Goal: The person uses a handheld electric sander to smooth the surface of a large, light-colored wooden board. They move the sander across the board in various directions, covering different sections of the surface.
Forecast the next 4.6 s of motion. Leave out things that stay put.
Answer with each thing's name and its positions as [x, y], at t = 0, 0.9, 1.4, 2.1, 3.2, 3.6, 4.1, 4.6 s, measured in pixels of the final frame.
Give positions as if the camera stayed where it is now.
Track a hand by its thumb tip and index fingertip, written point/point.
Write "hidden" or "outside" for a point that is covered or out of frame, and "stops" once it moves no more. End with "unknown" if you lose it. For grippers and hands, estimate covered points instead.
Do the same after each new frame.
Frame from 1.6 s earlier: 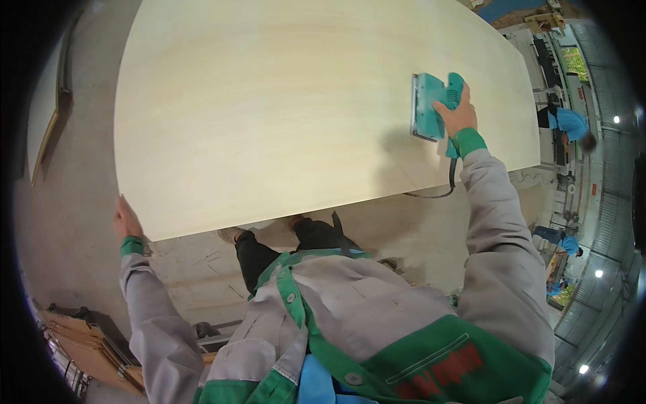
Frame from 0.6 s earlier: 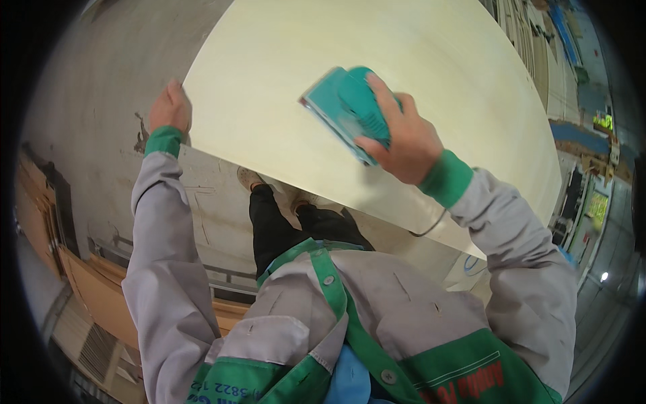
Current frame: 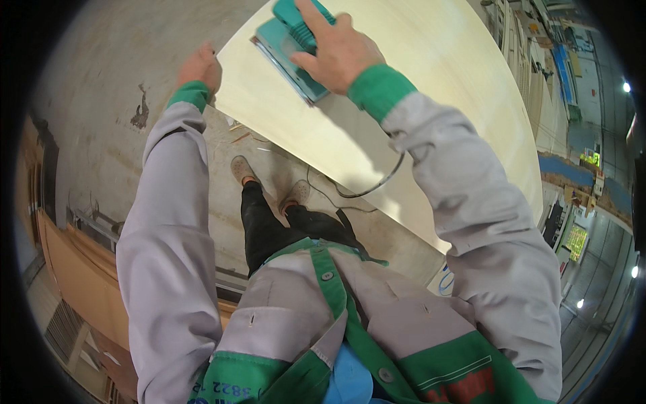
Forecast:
teal corded electric sander: [294, 47] [476, 226] [439, 226] [420, 83] [424, 42] outside [296, 36] [245, 57]
left hand: [207, 43]/[208, 54] [183, 44]/[177, 56] [186, 46]/[176, 63] [192, 50]/[188, 65] [213, 56]/[200, 76] [220, 57]/[211, 81] [238, 72]/[244, 89] [208, 98]/[214, 112]
right hand: [300, 53]/[310, 3] [480, 228]/[505, 225] [434, 243]/[467, 225] [418, 89]/[446, 59] [425, 40]/[452, 13] outside [305, 43]/outside [243, 87]/[286, 31]

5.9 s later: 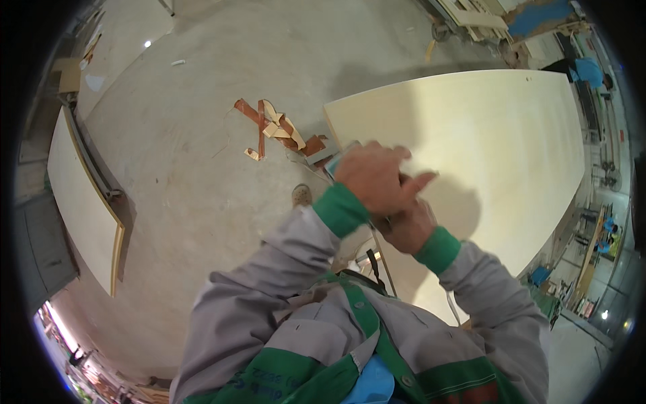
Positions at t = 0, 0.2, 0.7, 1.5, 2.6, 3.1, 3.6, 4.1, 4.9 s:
teal corded electric sander: [367, 192] [345, 99] [339, 85] [420, 60] [485, 139] [448, 233] [509, 209] [500, 205] [494, 151]
left hand: [426, 184]/[406, 162] [387, 54]/[369, 53] [382, 41]/[362, 50] [454, 29]/[437, 36] [510, 120]/[497, 113] [467, 226]/[468, 223] [536, 199]/[530, 190] [524, 193]/[518, 184] [514, 128]/[503, 116]
right hand: [378, 223]/[379, 206] [346, 106]/[348, 94] [340, 96]/[346, 78] [425, 59]/[435, 45] [485, 164]/[482, 160] [425, 272]/[434, 252] [504, 228]/[503, 224] [494, 228]/[495, 219] [505, 173]/[503, 165]

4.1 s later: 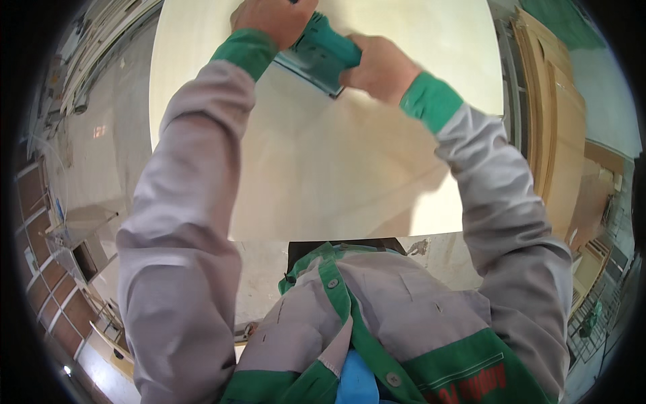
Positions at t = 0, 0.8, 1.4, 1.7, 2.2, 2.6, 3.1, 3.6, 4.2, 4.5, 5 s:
teal corded electric sander: [320, 53] [238, 47] [153, 193] [174, 249] [146, 160] [176, 190] [153, 182] [138, 79] outside outside [182, 77]
left hand: outside/[303, 3] [208, 11]/[202, 19] [124, 179]/[131, 181] [150, 244]/[157, 242] [123, 136]/[131, 134] [162, 166]/[170, 158] [148, 166]/[150, 162] [143, 48]/[148, 48] outside outside [207, 67]/[219, 64]
right hand: [350, 83]/[346, 64] [262, 41]/[261, 32] [168, 202]/[167, 188] [194, 256]/[189, 244] [153, 171]/[148, 143] [192, 214]/[196, 188] [161, 210]/[176, 202] [135, 96]/[150, 78] outside outside [173, 94]/[201, 76]

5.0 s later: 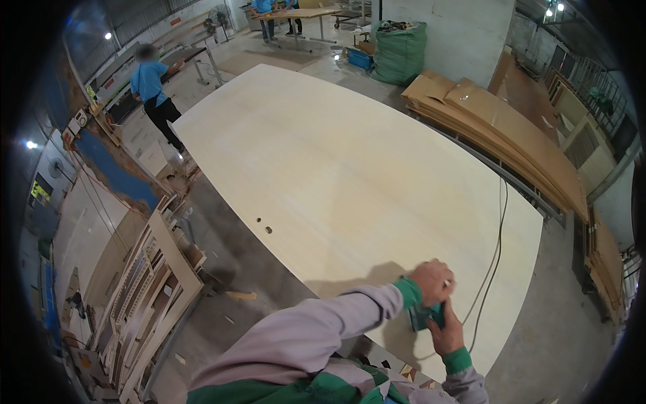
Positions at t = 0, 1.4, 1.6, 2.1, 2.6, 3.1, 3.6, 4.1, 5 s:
teal corded electric sander: [427, 310] [262, 187] [267, 208] [387, 331] [382, 339] [325, 204] [351, 251] [388, 185] [472, 282]
left hand: [452, 286]/[448, 283] [261, 161]/[258, 171] [271, 177]/[268, 187] [400, 313]/[397, 303] [402, 337]/[396, 334] [327, 182]/[326, 184] [353, 226]/[354, 224] [393, 161]/[391, 163] [488, 266]/[489, 265]
right hand: [429, 322]/[448, 294] [268, 194]/[272, 177] [274, 218]/[281, 198] [391, 347]/[399, 314] [406, 368]/[408, 345] [334, 218]/[339, 192] [347, 270]/[362, 257] [397, 198]/[403, 193] [463, 300]/[474, 297]

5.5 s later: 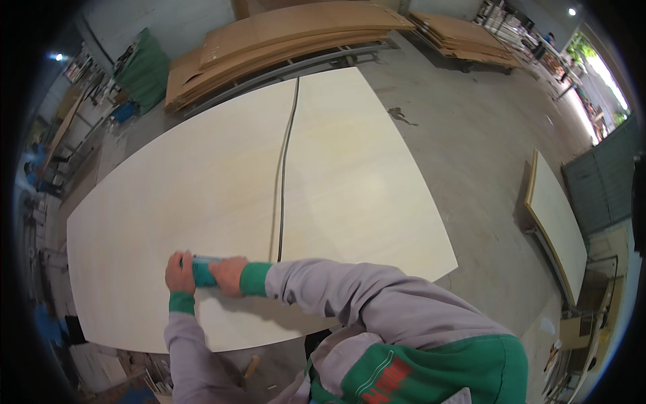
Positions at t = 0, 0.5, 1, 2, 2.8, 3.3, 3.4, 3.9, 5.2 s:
teal corded electric sander: [204, 272] [190, 259] [299, 187] [141, 273] [208, 298] [262, 342] [232, 350] [136, 341] [143, 257]
left hand: [186, 254]/[186, 261] [169, 244]/[170, 251] [295, 150]/[294, 154] [128, 250]/[131, 251] [184, 270]/[185, 266] [253, 347]/[245, 342] [219, 354]/[214, 351] [115, 331]/[119, 330] [173, 336]/[184, 334]
right hand: [225, 284]/[221, 273] [206, 276]/[204, 266] [309, 206]/[317, 192] [150, 286]/[151, 275] [224, 313]/[219, 293] [306, 340]/[295, 328] [270, 349]/[259, 337] [142, 343]/[140, 331] [143, 261]/[125, 231]

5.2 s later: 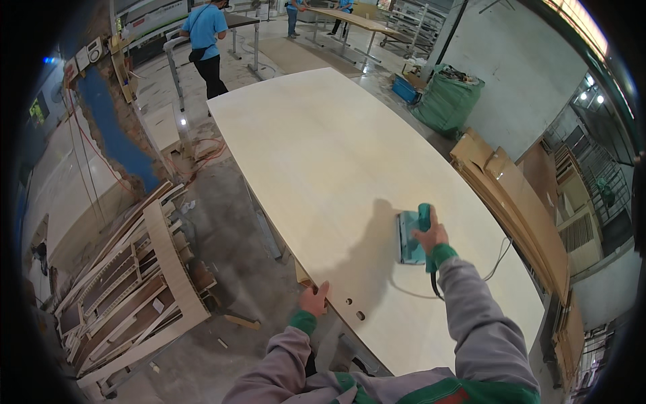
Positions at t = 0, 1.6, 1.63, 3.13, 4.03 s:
teal corded electric sander: [415, 235] [376, 334] [375, 331] [274, 209] [372, 151]
left hand: [325, 281]/[324, 288] [413, 333]/[404, 331] [414, 333]/[405, 332] [294, 191]/[286, 192] [220, 169]/[217, 179]
right hand: [413, 236]/[433, 207] [386, 360]/[390, 335] [387, 361]/[391, 336] [284, 243]/[295, 226] [367, 141]/[387, 126]

